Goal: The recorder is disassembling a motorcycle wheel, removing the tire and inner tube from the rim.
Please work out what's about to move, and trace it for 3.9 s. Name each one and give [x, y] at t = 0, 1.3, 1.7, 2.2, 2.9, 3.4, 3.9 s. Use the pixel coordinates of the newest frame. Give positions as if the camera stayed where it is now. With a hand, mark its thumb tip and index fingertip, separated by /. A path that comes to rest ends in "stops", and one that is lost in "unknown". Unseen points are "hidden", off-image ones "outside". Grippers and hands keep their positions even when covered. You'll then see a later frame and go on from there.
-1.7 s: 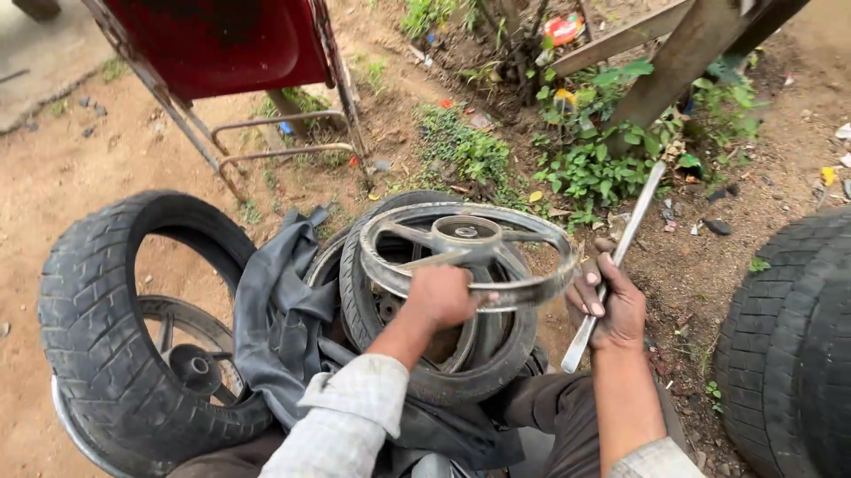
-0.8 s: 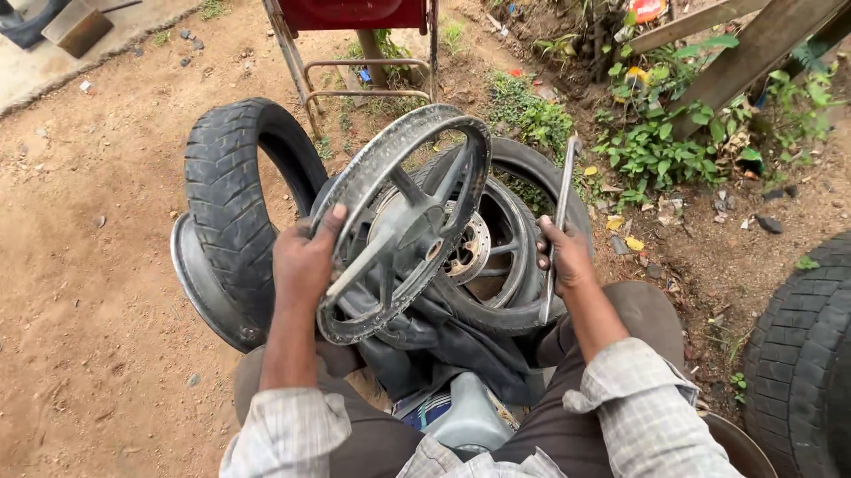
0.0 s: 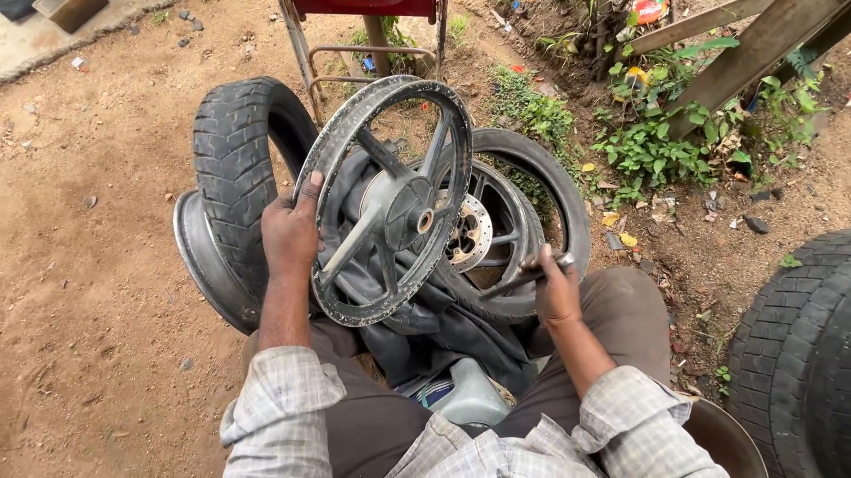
gray alloy wheel rim: [392, 202] [404, 208] [405, 200] [390, 185] [389, 193] [403, 224] [400, 229]
left hand: [316, 175]/[321, 204] [345, 187]/[350, 219] [346, 165]/[344, 200] [323, 129]/[324, 167] [371, 178]/[328, 186] [386, 237]/[372, 232] [364, 246]/[348, 244]
right hand: [543, 248]/[535, 260] [545, 249]/[536, 280] [533, 247]/[521, 270] [537, 249]/[526, 264] [537, 248]/[528, 260] [537, 241]/[528, 250] [530, 247]/[522, 263]

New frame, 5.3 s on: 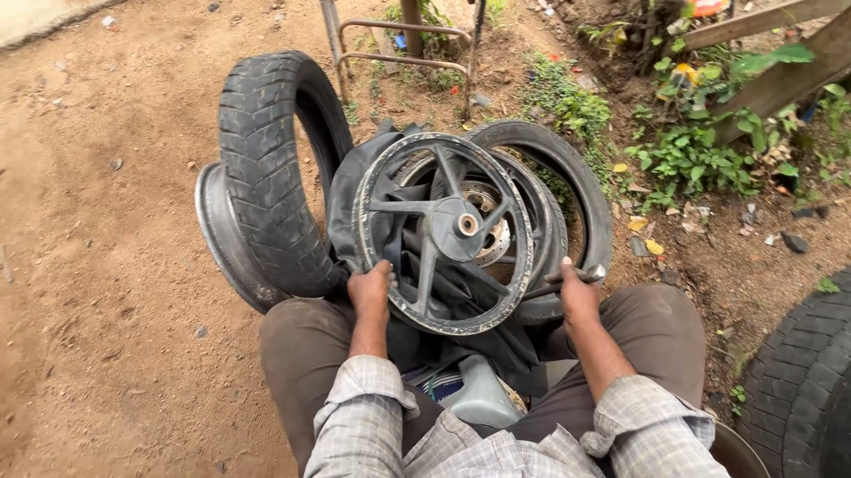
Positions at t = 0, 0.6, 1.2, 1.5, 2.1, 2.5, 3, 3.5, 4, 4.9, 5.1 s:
gray alloy wheel rim: [445, 232] [444, 207] outside [196, 388] [244, 385] [249, 383] [242, 393] [244, 340] stops
metal tire lever: [565, 283] [576, 289] [578, 285] [591, 289] [588, 290] [578, 289] [599, 273] [526, 280] [496, 305] [657, 114] [665, 109]
narrow tire with slashed tread: [519, 223] [519, 223] [519, 223] [519, 223] [519, 223] [519, 223] [519, 223] [519, 223] [529, 226] [614, 172] [625, 170]
bundle of black inner tubes: [392, 279] [392, 279] [392, 279] [392, 279] [392, 279] [392, 279] [392, 279] [392, 279] [389, 259] [404, 228] [404, 228]
left hand: [388, 263]/[384, 262] [411, 220]/[392, 209] outside [188, 402]/[166, 422] [246, 400]/[201, 421] [247, 399]/[193, 424] [222, 413]/[164, 429] [433, 288]/[417, 252] [443, 317]/[440, 306] [508, 297]/[496, 289] [505, 309]/[500, 301]
right hand: [565, 260]/[553, 276] [588, 258]/[579, 270] [586, 256]/[591, 260] [598, 261]/[601, 265] [592, 264]/[593, 266] [584, 268]/[576, 281] [594, 254]/[583, 268] [514, 277]/[515, 270] [488, 315]/[504, 284] [641, 106]/[654, 112] [667, 101]/[674, 110]

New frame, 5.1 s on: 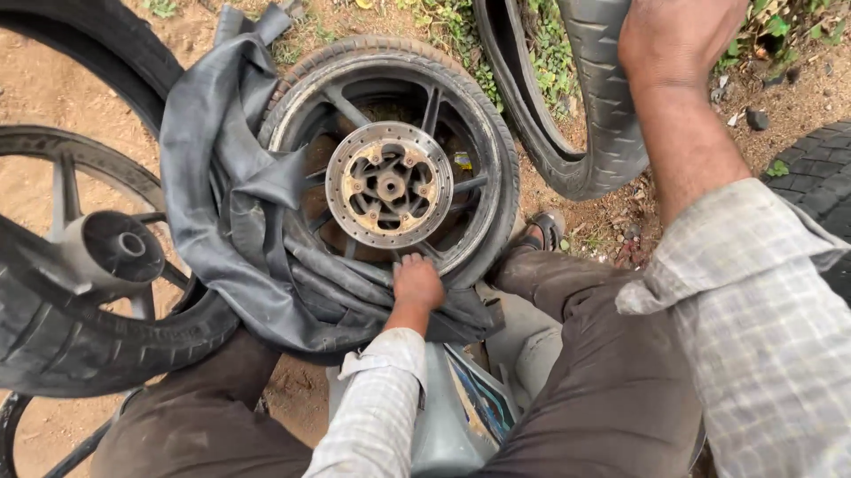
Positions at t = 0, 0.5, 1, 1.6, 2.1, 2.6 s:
narrow tire with slashed tread: [572, 73] [578, 65] [538, 45] [538, 46] [527, 41] [538, 45]
wheel rim with brake disc: [388, 185] [380, 207] [370, 170] [254, 177] [237, 43] outside
left hand: [435, 280]/[427, 268] [453, 276]/[445, 257] [456, 280]/[440, 264] [139, 123]/[200, 135] outside outside
right hand: outside outside outside outside outside/[644, 1] outside/[667, 5]

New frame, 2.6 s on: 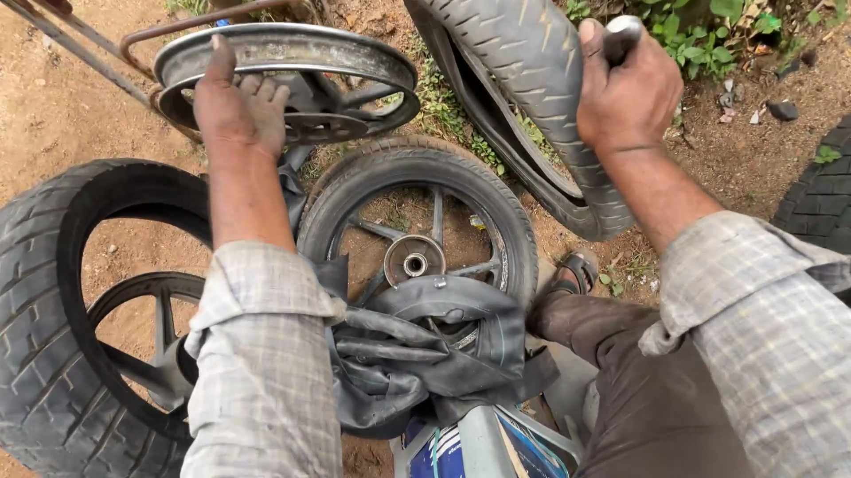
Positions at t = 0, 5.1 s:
wheel rim with brake disc: [286, 86] [298, 129]
worn gray narrow tire: [416, 259] [387, 266]
left hand: [219, 44]/[232, 53] [507, 261]/[481, 248]

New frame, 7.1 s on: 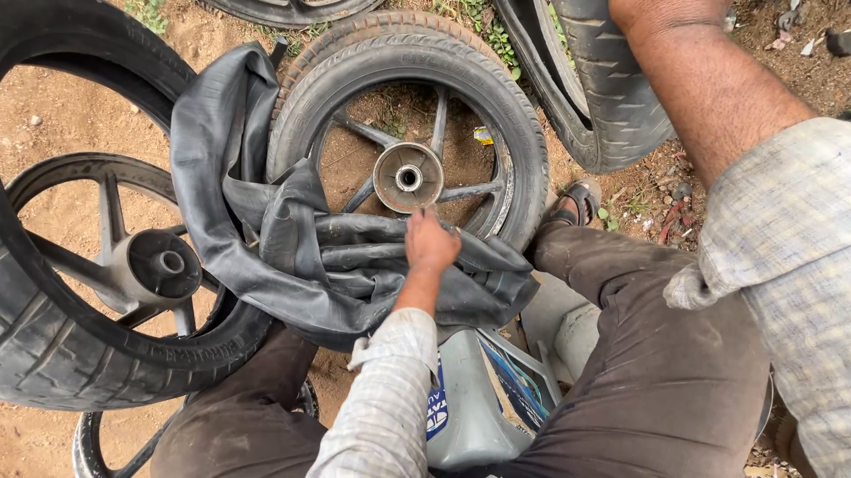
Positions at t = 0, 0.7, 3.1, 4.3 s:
narrow tire with slashed tread: [585, 66] [600, 72] [570, 35] [641, 20]
worn gray narrow tire: [407, 162] [407, 162] [372, 240] [350, 244]
left hand: [458, 229]/[432, 206] [420, 222]/[404, 183] [531, 262]/[503, 251] [497, 277]/[475, 253]
right hand: [744, 37]/[747, 52] [753, 25]/[755, 43] outside outside/[817, 30]

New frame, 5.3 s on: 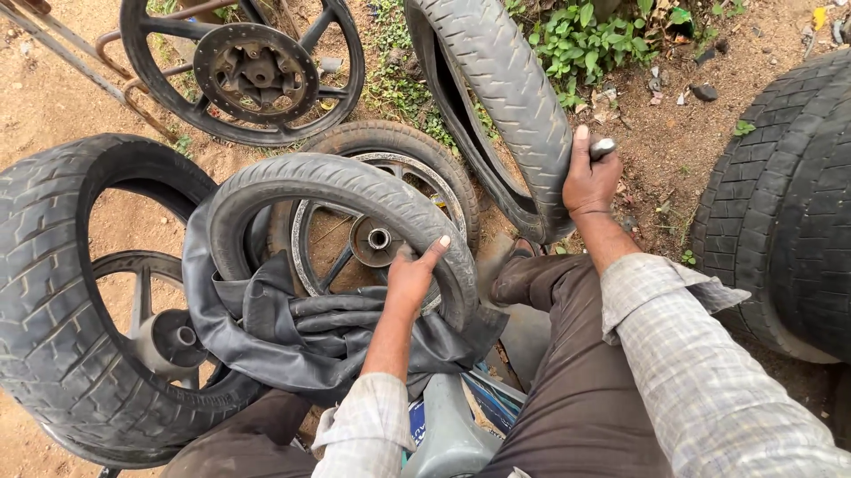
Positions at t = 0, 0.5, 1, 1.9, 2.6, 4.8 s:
metal tire lever: [600, 150] [566, 162] [518, 230] [426, 171] [454, 119] hidden
narrow tire with slashed tread: [492, 106] [478, 108] [441, 169] [343, 289] [368, 222] [359, 179]
bundle of black inner tubes: [286, 325] [286, 325] [286, 325] [286, 325] [286, 325] [270, 344]
worn gray narrow tire: [343, 248] [365, 233] stops
left hand: [445, 241]/[428, 234] [491, 207]/[449, 185] [431, 176]/[431, 163] [255, 325]/[301, 281] [376, 301]/[352, 276] [156, 228]/[159, 223]
right hand: [581, 129]/[572, 150] [541, 150]/[543, 165] [490, 223]/[503, 209] [378, 178]/[411, 180] [404, 123]/[425, 133] [395, 44]/[414, 44]

